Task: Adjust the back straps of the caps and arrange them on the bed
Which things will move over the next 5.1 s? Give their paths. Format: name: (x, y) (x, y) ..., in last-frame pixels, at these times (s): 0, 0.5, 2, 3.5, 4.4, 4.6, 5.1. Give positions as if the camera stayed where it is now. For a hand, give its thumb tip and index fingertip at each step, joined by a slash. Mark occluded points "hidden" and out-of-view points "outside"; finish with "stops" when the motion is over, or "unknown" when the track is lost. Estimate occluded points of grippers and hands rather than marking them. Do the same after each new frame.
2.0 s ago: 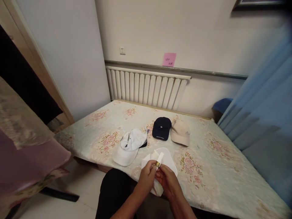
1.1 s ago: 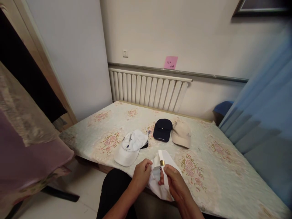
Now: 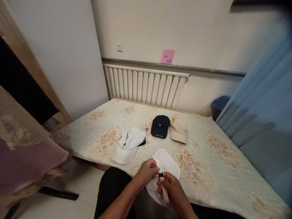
left hand: (158, 170)/(157, 169) (159, 174)/(160, 172) (159, 183)/(160, 186) (156, 190)/(159, 191) (151, 175)/(153, 176) (149, 175)/(150, 180) (143, 170)/(150, 173)
right hand: (160, 181)/(159, 180) (161, 178)/(160, 184) (165, 176)/(161, 177) (163, 171)/(162, 174) (160, 163)/(158, 164) (162, 158)/(160, 152) (157, 158)/(153, 159)

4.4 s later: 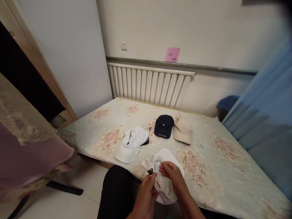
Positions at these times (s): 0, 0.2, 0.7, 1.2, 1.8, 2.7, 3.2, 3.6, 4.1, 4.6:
white baseball cap with black CK logo: (163, 176) (163, 177) (163, 179) (164, 155) (173, 159) (175, 157) (176, 151) (176, 150) stops
left hand: (155, 176)/(157, 176) (153, 176)/(154, 181) (147, 170)/(153, 173) (164, 174)/(165, 176) (174, 182)/(174, 183) (175, 174)/(177, 175) (167, 156)/(170, 158) (165, 156)/(166, 157) (165, 154)/(165, 155) (179, 167)/(178, 164)
right hand: (164, 163)/(161, 164) (166, 158)/(163, 152) (161, 158)/(156, 159) (180, 152)/(176, 147) (190, 173)/(187, 169) (186, 175)/(187, 172) (189, 169)/(192, 166) (194, 166)/(198, 163) (196, 166)/(197, 164) (190, 166)/(190, 164)

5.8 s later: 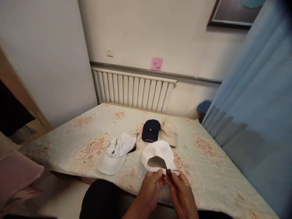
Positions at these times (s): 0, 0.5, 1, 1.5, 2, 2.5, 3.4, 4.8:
left hand: (163, 169)/(165, 172) (162, 169)/(164, 170) (162, 172)/(163, 170) (149, 162)/(151, 162) (150, 163)/(150, 163) (158, 171)/(161, 163) (159, 162)/(160, 159) (161, 173)/(158, 172)
right hand: (173, 172)/(172, 172) (172, 173)/(171, 172) (174, 172)/(174, 171) (178, 171)/(178, 169) (179, 172)/(179, 170) (176, 171)/(175, 169) (169, 175)/(168, 170) (163, 176)/(164, 178)

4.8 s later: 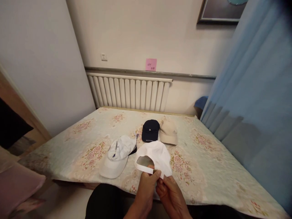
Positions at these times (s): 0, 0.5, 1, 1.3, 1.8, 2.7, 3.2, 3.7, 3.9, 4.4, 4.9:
white baseball cap with black CK logo: (154, 156) (154, 157) (154, 157) (155, 158) (154, 158) (153, 159) (152, 159) (154, 159) (157, 157) (160, 154) (165, 157)
left hand: (161, 172)/(158, 171) (162, 173)/(160, 175) (162, 173)/(161, 176) (160, 177)/(160, 178) (161, 186)/(165, 183) (156, 177)/(157, 181) (156, 176)/(156, 180) (157, 190)/(158, 197) (161, 198)/(161, 187) (144, 155)/(149, 151) (151, 157)/(156, 151)
right hand: (163, 174)/(164, 177) (164, 173)/(165, 179) (163, 173)/(165, 183) (165, 172)/(168, 183) (164, 173)/(165, 179) (160, 174)/(162, 181) (163, 174)/(159, 178) (166, 169)/(165, 166) (169, 167)/(170, 166) (175, 166)/(175, 161) (165, 172)/(165, 161)

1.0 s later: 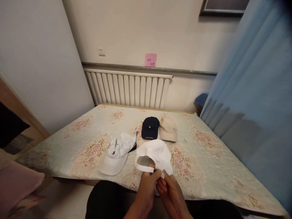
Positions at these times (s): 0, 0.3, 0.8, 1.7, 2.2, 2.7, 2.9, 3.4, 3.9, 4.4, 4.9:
white baseball cap with black CK logo: (154, 155) (155, 155) (154, 156) (153, 157) (152, 156) (154, 157) (157, 154) (160, 151) (166, 154) (168, 158) (170, 159)
left hand: (162, 171)/(161, 173) (160, 174)/(160, 175) (161, 183)/(165, 181) (156, 175)/(157, 179) (156, 173)/(156, 177) (157, 187)/(158, 194) (161, 195)/(160, 184) (144, 153)/(149, 149) (151, 154)/(156, 149) (152, 159)/(158, 154) (152, 159)/(159, 158)
right hand: (163, 171)/(165, 180) (165, 169)/(168, 180) (164, 171)/(165, 176) (160, 172)/(162, 178) (163, 171)/(159, 176) (166, 167)/(165, 163) (169, 165)/(170, 164) (175, 164)/(175, 159) (165, 169)/(165, 159) (168, 162)/(169, 158) (171, 162)/(171, 157)

